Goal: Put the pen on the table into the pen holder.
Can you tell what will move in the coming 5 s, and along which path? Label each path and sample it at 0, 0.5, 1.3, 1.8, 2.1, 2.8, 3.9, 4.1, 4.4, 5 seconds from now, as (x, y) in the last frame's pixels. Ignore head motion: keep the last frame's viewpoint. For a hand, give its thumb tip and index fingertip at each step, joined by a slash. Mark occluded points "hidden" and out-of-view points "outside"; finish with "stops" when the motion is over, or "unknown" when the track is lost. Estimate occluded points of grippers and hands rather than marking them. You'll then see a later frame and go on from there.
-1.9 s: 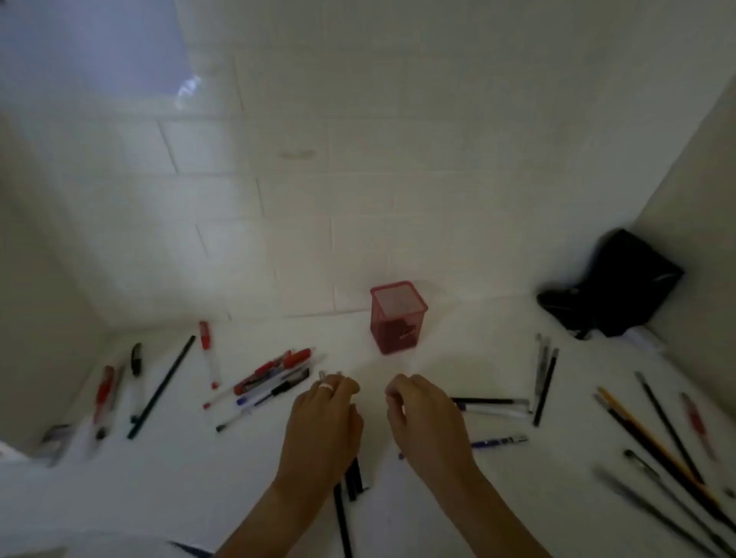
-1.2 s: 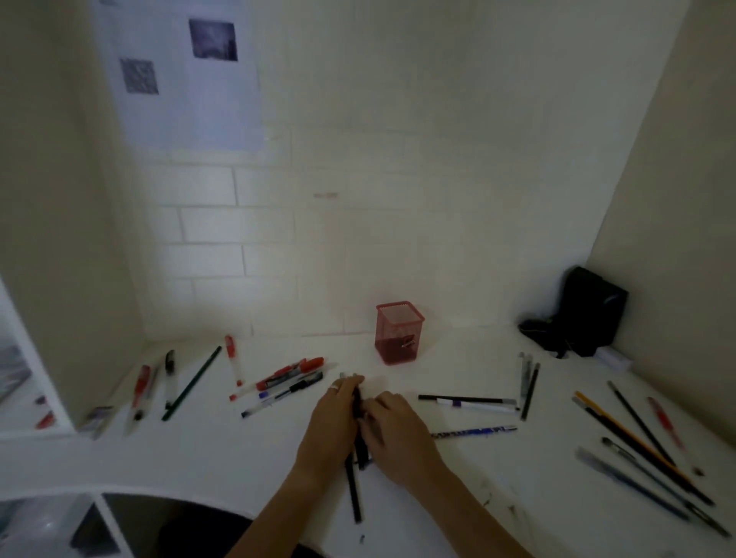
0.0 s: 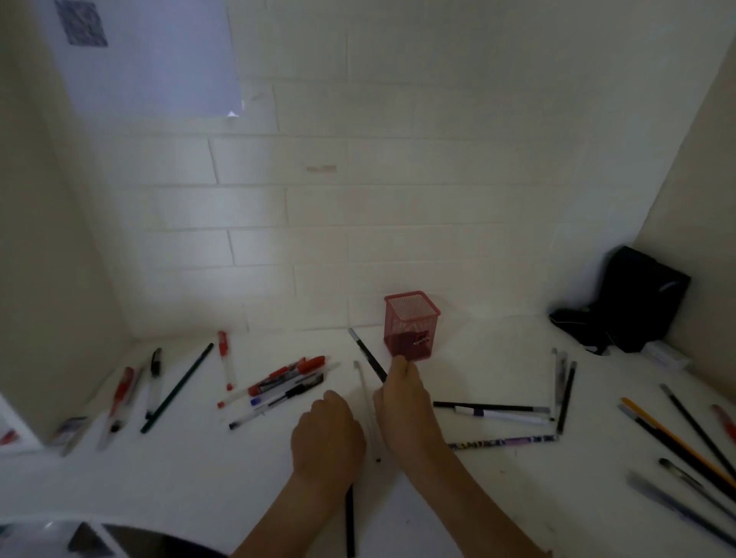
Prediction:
bunch of black and white pens: (377, 368) (379, 392) (397, 391) (456, 317) (478, 278) (417, 285) (427, 306) stops
bunch of red, blue and black gel pens: (278, 387) (278, 387) (278, 387) (278, 387) (278, 387) (278, 387) (278, 387) (252, 396) (273, 389) (309, 367)
left hand: (351, 411)/(343, 414) (347, 354)/(352, 376) (372, 385)/(359, 397) (404, 331)/(402, 326) (429, 341)/(398, 295) (413, 341)/(401, 299) (401, 348)/(368, 302) (331, 366)/(310, 345) (309, 376)/(301, 360) (309, 368)/(298, 364)
right hand: (389, 375)/(392, 358) (372, 386)/(373, 393) (392, 377)/(387, 384) (446, 306)/(432, 326) (460, 265)/(450, 277) (405, 263)/(405, 286) (433, 289)/(458, 291) (441, 335)/(442, 336) (394, 384)/(392, 387) (388, 391)/(388, 395)

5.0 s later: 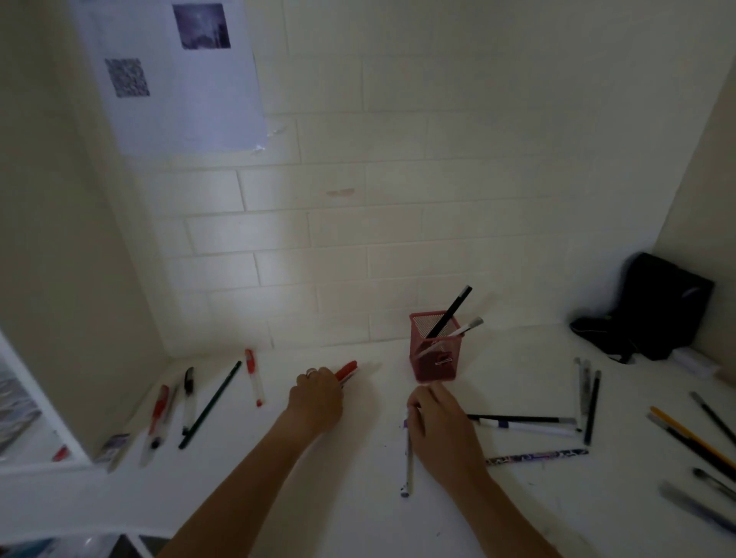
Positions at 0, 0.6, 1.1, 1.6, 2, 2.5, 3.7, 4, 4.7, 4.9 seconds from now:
bunch of black and white pens: (446, 323) (448, 318) (446, 318) (453, 304) (461, 304) (461, 303) (455, 310) stops
bunch of red, blue and black gel pens: (333, 382) (375, 303) (406, 259) (439, 300) (444, 303) (446, 304) (439, 319) stops
bunch of gel pens with a green pencil: (186, 406) (186, 406) (186, 406) (186, 406) (186, 406) (186, 406) (186, 406) (196, 391) (265, 367) (272, 382)
left hand: (334, 383)/(323, 379) (389, 291)/(383, 298) (417, 250)/(418, 253) (442, 309)/(440, 306) (444, 309)/(446, 300) (441, 318)/(438, 300) (292, 373)/(273, 358) (211, 402)/(162, 412) (271, 377)/(240, 376) (269, 372)/(254, 373)
right hand: (412, 404)/(412, 408) (435, 327)/(468, 318) (462, 313)/(463, 312) (439, 290)/(438, 294) (450, 289)/(449, 294) (429, 300)/(449, 288) (423, 367)/(450, 345) (407, 382)/(420, 364) (407, 386)/(412, 374) (409, 388)/(411, 376)

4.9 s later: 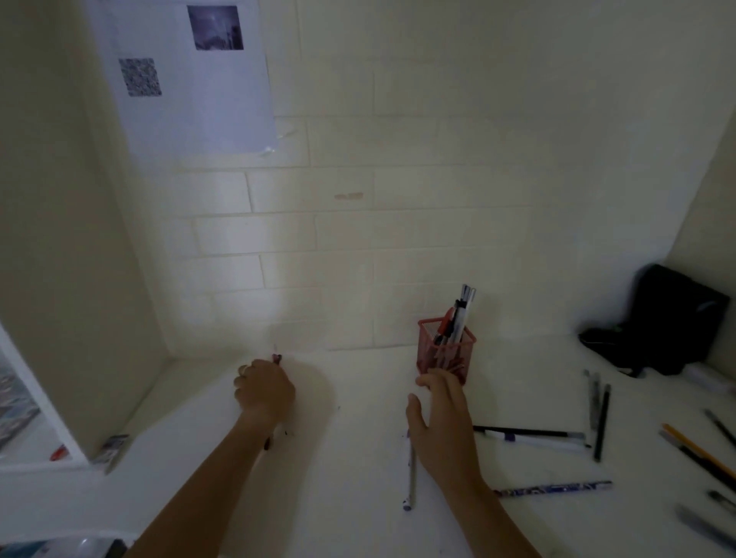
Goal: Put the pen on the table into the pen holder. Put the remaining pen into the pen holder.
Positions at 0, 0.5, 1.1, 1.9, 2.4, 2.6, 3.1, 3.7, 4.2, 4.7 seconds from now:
bunch of gel pens with a green pencil: (274, 385) (286, 377) (384, 286) (430, 311) (442, 315) (443, 313) (440, 318) stops
white pen with purple band: (409, 469) (409, 469) (409, 469) (409, 469) (409, 469) (409, 469) (409, 469) (409, 469) (393, 425) (502, 438)
bunch of black, white and blue patterned pens: (535, 453) (535, 453) (535, 453) (535, 453) (535, 453) (535, 453) (535, 453) (535, 453) (535, 453) (516, 441)
left hand: (271, 375)/(256, 376) (280, 376)/(275, 381) (403, 268)/(402, 280) (450, 300)/(441, 318) (455, 296)/(452, 307) (461, 309)/(452, 305) (417, 291)/(450, 303) (378, 356)/(376, 338) (317, 415)/(331, 400) (438, 444)/(446, 432)
right hand: (413, 396)/(416, 384) (430, 380)/(431, 375) (425, 352)/(477, 330) (425, 357)/(473, 330) (423, 346)/(462, 314) (420, 346)/(459, 312) (428, 339)/(468, 311) (429, 361)/(489, 335) (392, 431)/(395, 421) (496, 457)/(507, 459)

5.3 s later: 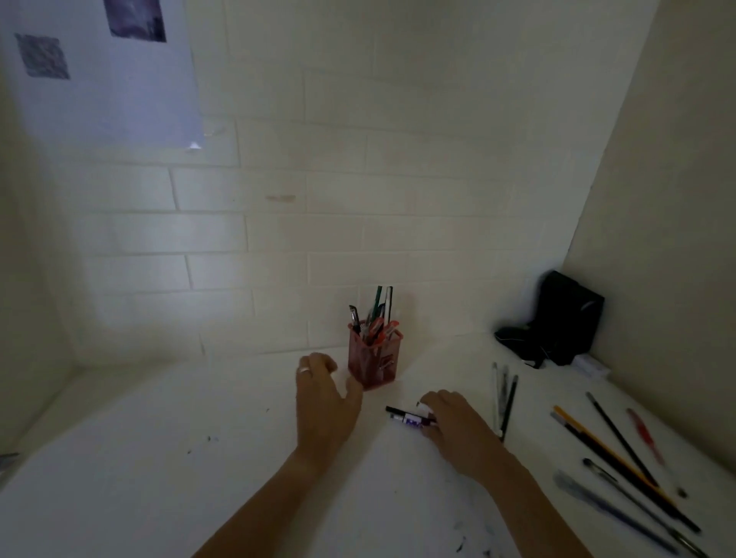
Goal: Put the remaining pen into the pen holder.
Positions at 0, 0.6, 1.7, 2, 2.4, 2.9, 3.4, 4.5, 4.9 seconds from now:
white pen with purple band: (414, 420) (411, 394) (420, 312) (413, 309) (403, 298) hidden hidden hidden hidden
bunch of black, white and blue patterned pens: (428, 420) (416, 399) (423, 299) (410, 301) (397, 292) (394, 301) (399, 309) (411, 312) (411, 312)
bunch of white, grey and black pens: (504, 399) (504, 399) (504, 399) (504, 399) (504, 399) (504, 399) (504, 399) (479, 375) (473, 376)
left hand: (352, 380)/(336, 369) (416, 328)/(361, 279) (379, 316)/(378, 308) (383, 308)/(380, 309) (381, 307)/(374, 314) (383, 307)/(381, 304) (388, 314)/(379, 300) (385, 341)/(353, 317) (358, 338)/(346, 320)
right hand: (422, 420)/(419, 403) (415, 402)/(411, 388) (432, 287)/(432, 283) (413, 293)/(412, 291) (397, 289)/(395, 289) (386, 301)/(381, 309) (389, 310)/(384, 306) (481, 383)/(486, 387) (478, 385)/(483, 389)

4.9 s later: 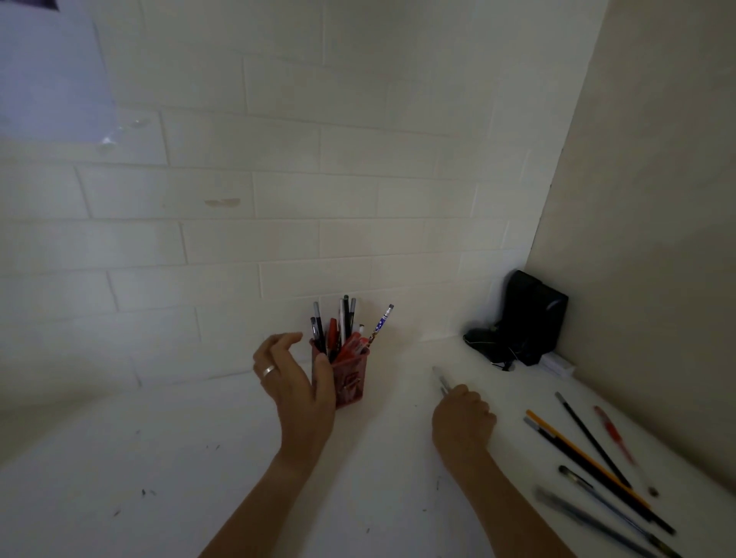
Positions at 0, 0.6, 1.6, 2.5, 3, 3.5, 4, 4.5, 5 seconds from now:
bunch of black, white and blue patterned pens: (375, 331) (375, 331) (375, 331) (345, 308) (351, 308) (351, 312) (360, 313) (362, 325) (362, 325)
bunch of white, grey and black pens: (445, 387) (360, 357) (319, 312) (317, 316) (323, 327) (326, 325) (326, 327) (326, 329) hidden
left hand: (319, 358)/(305, 338) (366, 318)/(370, 341) (333, 322)/(329, 337) (347, 344)/(331, 318) (358, 347)/(331, 309) (347, 336)/(332, 305) (346, 339)/(338, 312) (346, 355)/(300, 330) (379, 428)/(373, 400)
right hand: (450, 396)/(456, 399) (356, 344)/(341, 340) (315, 376)/(360, 347) (314, 312)/(338, 287) (315, 310)/(333, 306) (320, 307)/(337, 313) (350, 313)/(342, 318) (361, 340)/(365, 333) (515, 435)/(551, 413)

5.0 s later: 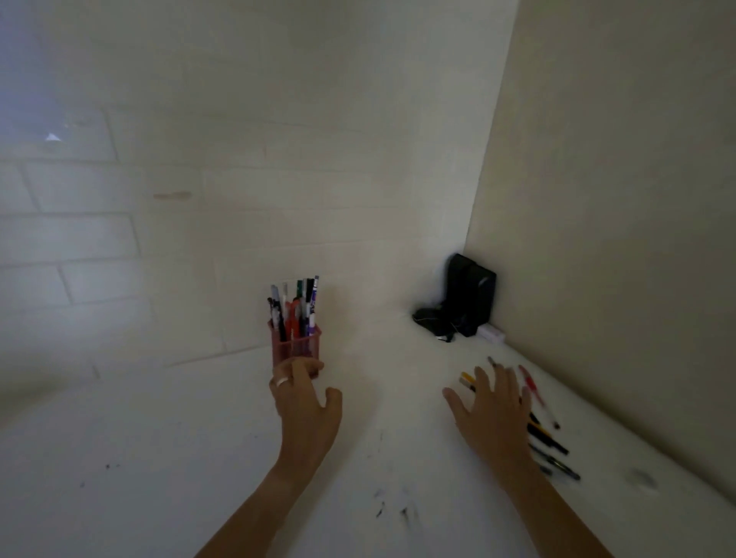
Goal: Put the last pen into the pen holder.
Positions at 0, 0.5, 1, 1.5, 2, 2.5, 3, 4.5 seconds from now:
bunch of yellow and black pencils and grey pen: (523, 420) (500, 425) (443, 422) (442, 426) (427, 421) (383, 416) (385, 420) (316, 318)
black gel pen: (552, 461) (535, 459) (481, 448) (495, 455) (480, 439) (445, 421) hidden (427, 426)
left hand: (329, 392)/(322, 368) (339, 385)/(340, 364) (369, 409)/(379, 385) (347, 404)/(363, 389) (354, 412)/(365, 394) (368, 423)/(370, 396) (366, 419)/(370, 400) (313, 342)/(311, 339)
right hand: (448, 391)/(480, 372) (474, 398)/(485, 401) (414, 399)/(426, 423) (408, 386)/(425, 424) (385, 385)/(410, 423) (367, 378)/(379, 404) (392, 435)/(397, 414) (404, 380)/(394, 389)

